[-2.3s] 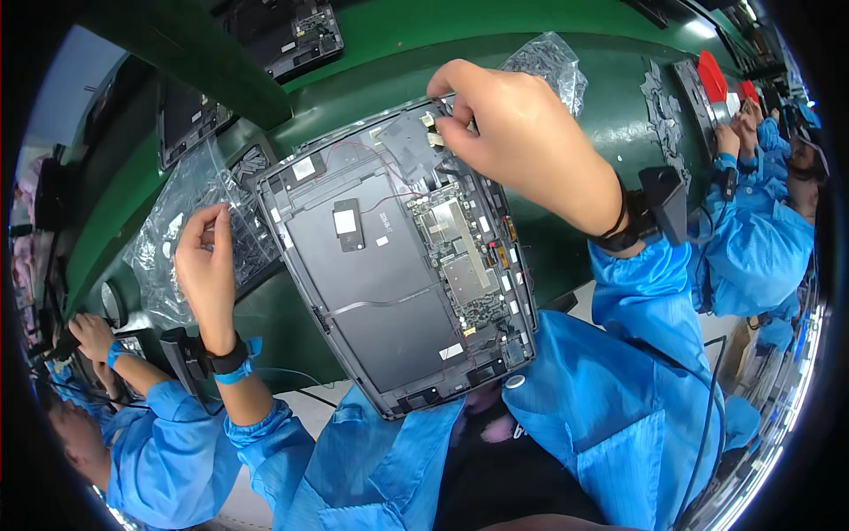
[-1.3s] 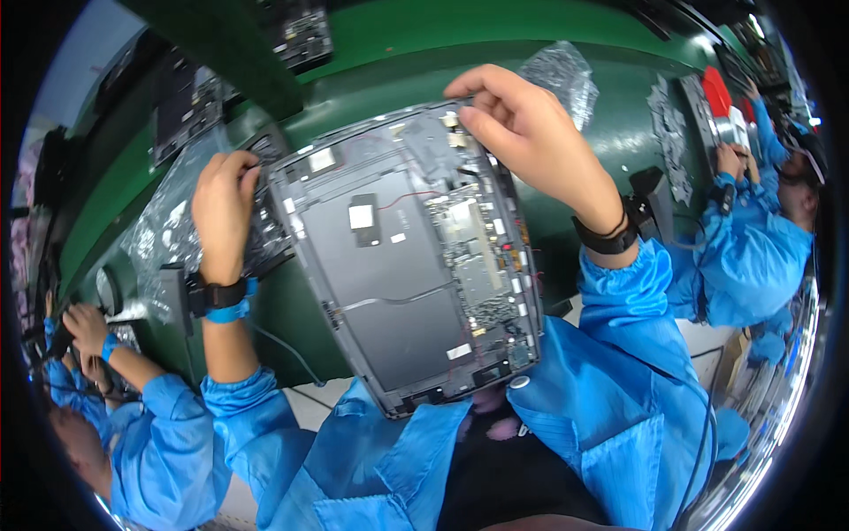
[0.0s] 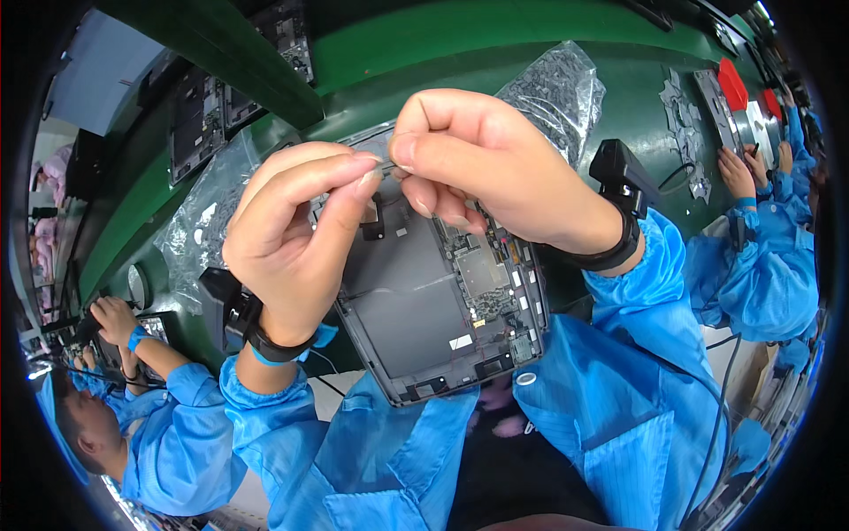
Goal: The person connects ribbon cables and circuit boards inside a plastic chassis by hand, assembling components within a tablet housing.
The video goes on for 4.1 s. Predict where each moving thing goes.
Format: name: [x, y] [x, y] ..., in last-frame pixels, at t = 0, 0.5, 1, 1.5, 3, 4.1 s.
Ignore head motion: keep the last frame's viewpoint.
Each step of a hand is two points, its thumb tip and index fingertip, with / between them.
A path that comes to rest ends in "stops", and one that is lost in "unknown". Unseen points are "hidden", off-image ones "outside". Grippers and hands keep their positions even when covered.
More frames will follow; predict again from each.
gray plastic cover plate: [430, 157] [430, 157] [430, 157] [430, 157] [433, 152] [446, 141]
tiny gray button strip: [386, 165] [402, 135] hidden hidden hidden hidden
left hand: [356, 179]/[351, 154] [378, 138]/[381, 126] [395, 139]/[388, 118] [402, 141]/[396, 131] [401, 140]/[391, 136] [409, 136]/[392, 136]
right hand: [396, 144]/[402, 169] [420, 135]/[425, 122] [468, 125]/[472, 114] [448, 138]/[451, 129] [462, 186]/[457, 169] [478, 190]/[472, 167]

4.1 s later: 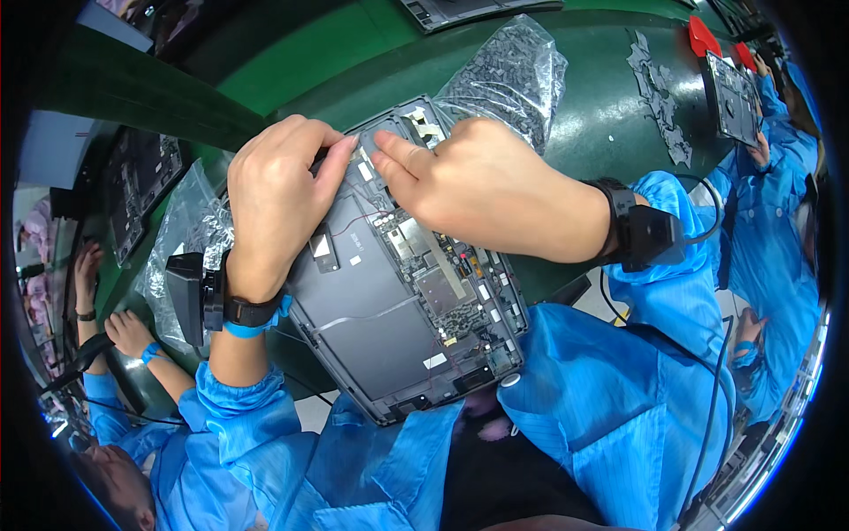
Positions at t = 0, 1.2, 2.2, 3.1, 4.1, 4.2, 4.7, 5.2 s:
open gray tablet chassis: [398, 268] [362, 74] [178, 81] stops
open gray tablet chassis: [475, 9] [475, 9] outside [436, 93] [382, 272] stops
gray plastic cover plate: hidden hidden hidden hidden [360, 167] [360, 167] [380, 168] [393, 234]
left hand: [346, 144]/[329, 148] [265, 259]/[244, 182] [238, 270]/[226, 225] [265, 63]/[308, 47] [332, 200]/[319, 156] [354, 192]/[350, 131] [364, 163]/[343, 126] [207, 214]/[208, 207]
right hand: [428, 189]/[418, 165] [471, 22]/[443, 0] outside [644, 77]/[588, 60] [489, 117]/[485, 104] [482, 113]/[474, 95] [408, 101]/[401, 98] [397, 123]/[410, 114]

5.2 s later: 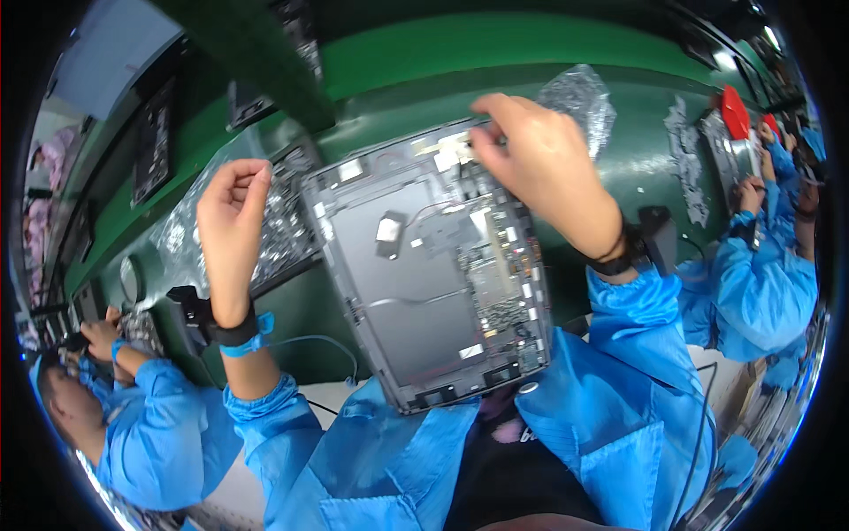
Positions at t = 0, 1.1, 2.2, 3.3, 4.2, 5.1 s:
gray plastic cover plate: [438, 236] [438, 236] [438, 236] [438, 236] [438, 236] [467, 204]
tiny gray button strip: hidden hidden [452, 119] [451, 137] hidden hidden
left hand: [265, 172]/[266, 166] [290, 179]/[292, 156] [430, 120]/[426, 119] [436, 146]/[437, 135] [435, 147]/[437, 138] [466, 196]/[467, 186]
right hand: [480, 130]/[492, 125] [494, 125]/[496, 116] [470, 132]/[482, 123] [475, 139]/[481, 133] [478, 135]/[477, 121] [516, 235]/[506, 228]

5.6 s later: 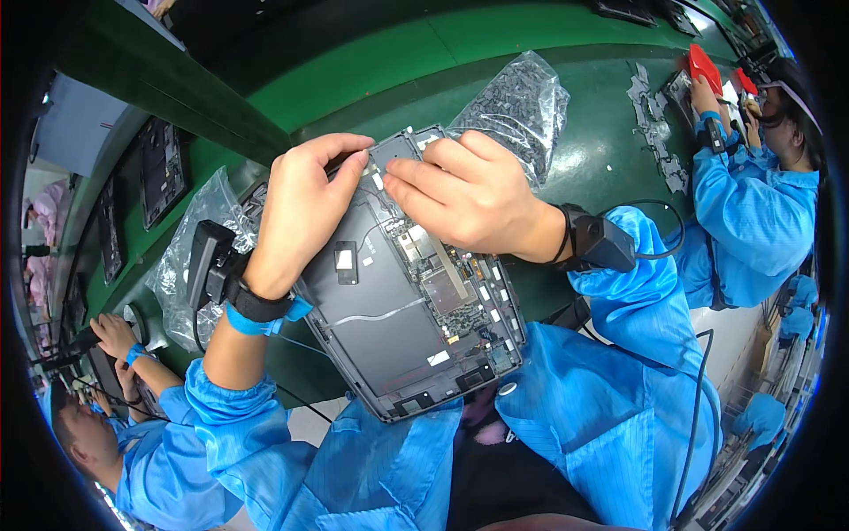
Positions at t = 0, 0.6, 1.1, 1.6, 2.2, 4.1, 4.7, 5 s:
open gray tablet chassis: [398, 276] [398, 276] [398, 276] [397, 276] [382, 230] [294, 69] stops
left hand: [360, 156]/[363, 141] [369, 159]/[372, 143] [285, 273]/[253, 232] [347, 320]/[329, 281] [295, 278]/[279, 223] [300, 227]/[305, 217] [257, 249]/[257, 243] [255, 236]/[255, 228]
right hand: [419, 200]/[403, 182] [440, 212]/[416, 181] [408, 170]/[392, 126] [430, 185]/[434, 116] [498, 235]/[458, 163] [491, 133]/[488, 129] [482, 156]/[481, 150] [487, 154]/[486, 150]

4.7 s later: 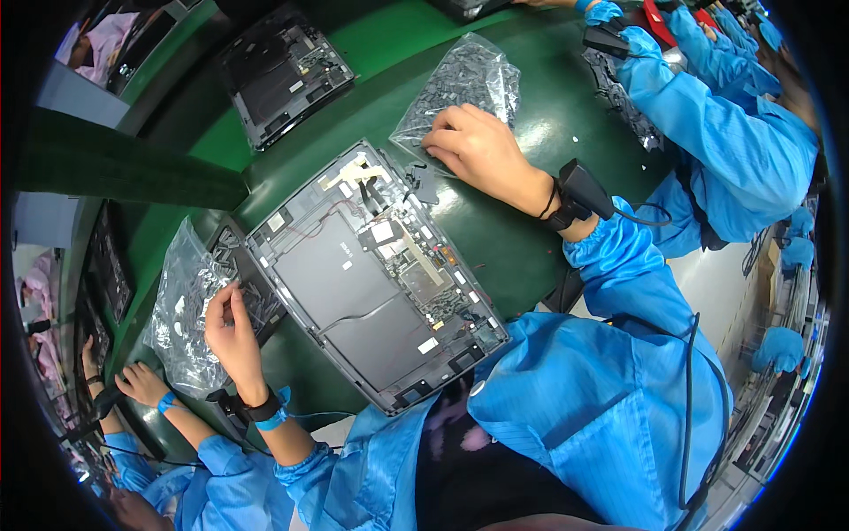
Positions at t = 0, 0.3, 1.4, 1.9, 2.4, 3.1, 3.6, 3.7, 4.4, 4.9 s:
tiny gray button strip: hidden hidden hidden hidden hidden [324, 172] [350, 149] [348, 153] [346, 157] hidden
left hand: [234, 294]/[234, 286] [229, 282]/[228, 273] [217, 260]/[214, 254] [280, 261]/[272, 233] [303, 256]/[295, 232] [310, 186]/[281, 138] [324, 164]/[325, 155] [326, 163]/[329, 156] [336, 169]/[332, 161] [333, 168]/[328, 154]
right hand: [436, 152]/[433, 146] [441, 148]/[439, 143] [370, 150]/[364, 144] [372, 149]/[358, 139] [378, 153]/[360, 137] [325, 158]/[313, 152] [371, 141]/[371, 129] [373, 151]/[375, 140] [373, 154]/[370, 145] [385, 146]/[415, 143]

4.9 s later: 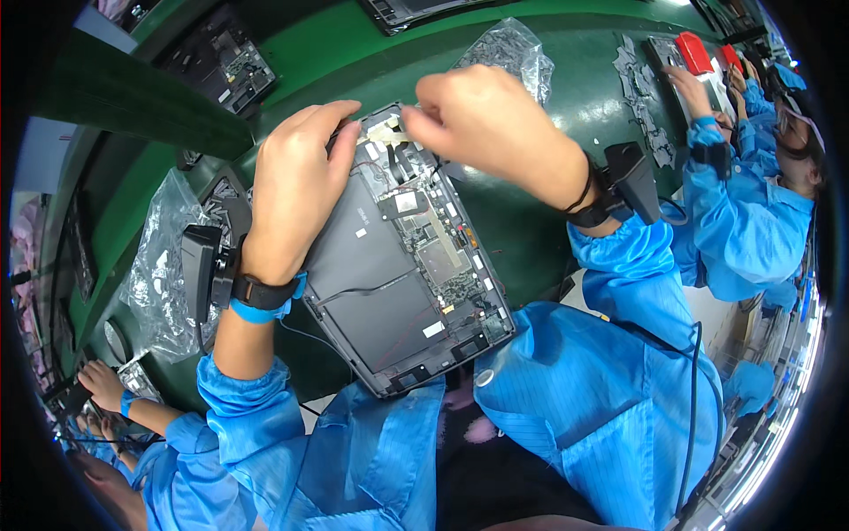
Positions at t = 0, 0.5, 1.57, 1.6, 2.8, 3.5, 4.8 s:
gray plastic cover plate: [450, 162] [450, 162] hidden hidden [433, 148] [414, 139] [395, 155]
small black speaker module: [402, 203] [407, 208] [395, 173] [397, 173] [393, 228] stops
left hand: [355, 127]/[352, 110] [393, 226]/[393, 196] [386, 159]/[386, 140] [386, 157]/[388, 140] [413, 163]/[425, 114] [393, 137]/[392, 128] [396, 124]/[387, 141]
right hand: [416, 113]/[446, 115] [422, 121]/[440, 122] [443, 189]/[420, 183] [441, 189]/[421, 183] [452, 165]/[435, 147] [444, 152]/[434, 130] [443, 154]/[442, 141]

